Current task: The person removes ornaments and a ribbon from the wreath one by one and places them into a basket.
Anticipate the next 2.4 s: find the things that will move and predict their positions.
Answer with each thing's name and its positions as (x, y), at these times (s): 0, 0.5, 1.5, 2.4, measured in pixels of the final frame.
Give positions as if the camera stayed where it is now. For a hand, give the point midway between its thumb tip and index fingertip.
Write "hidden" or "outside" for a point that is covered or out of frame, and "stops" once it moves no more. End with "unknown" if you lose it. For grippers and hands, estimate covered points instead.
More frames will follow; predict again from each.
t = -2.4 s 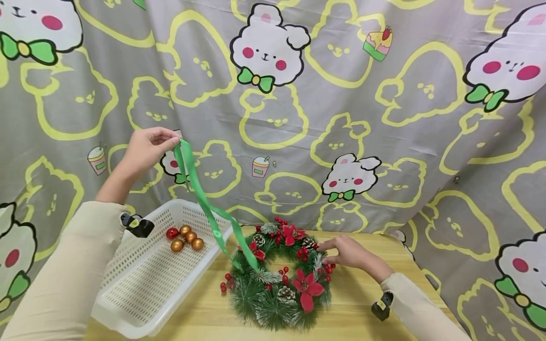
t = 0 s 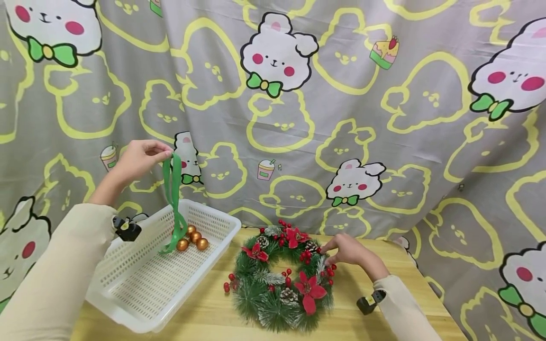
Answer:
green ribbon: (175, 204) (180, 204) (182, 244) (185, 252)
left hand: (169, 152) (175, 152) (176, 216) (177, 234)

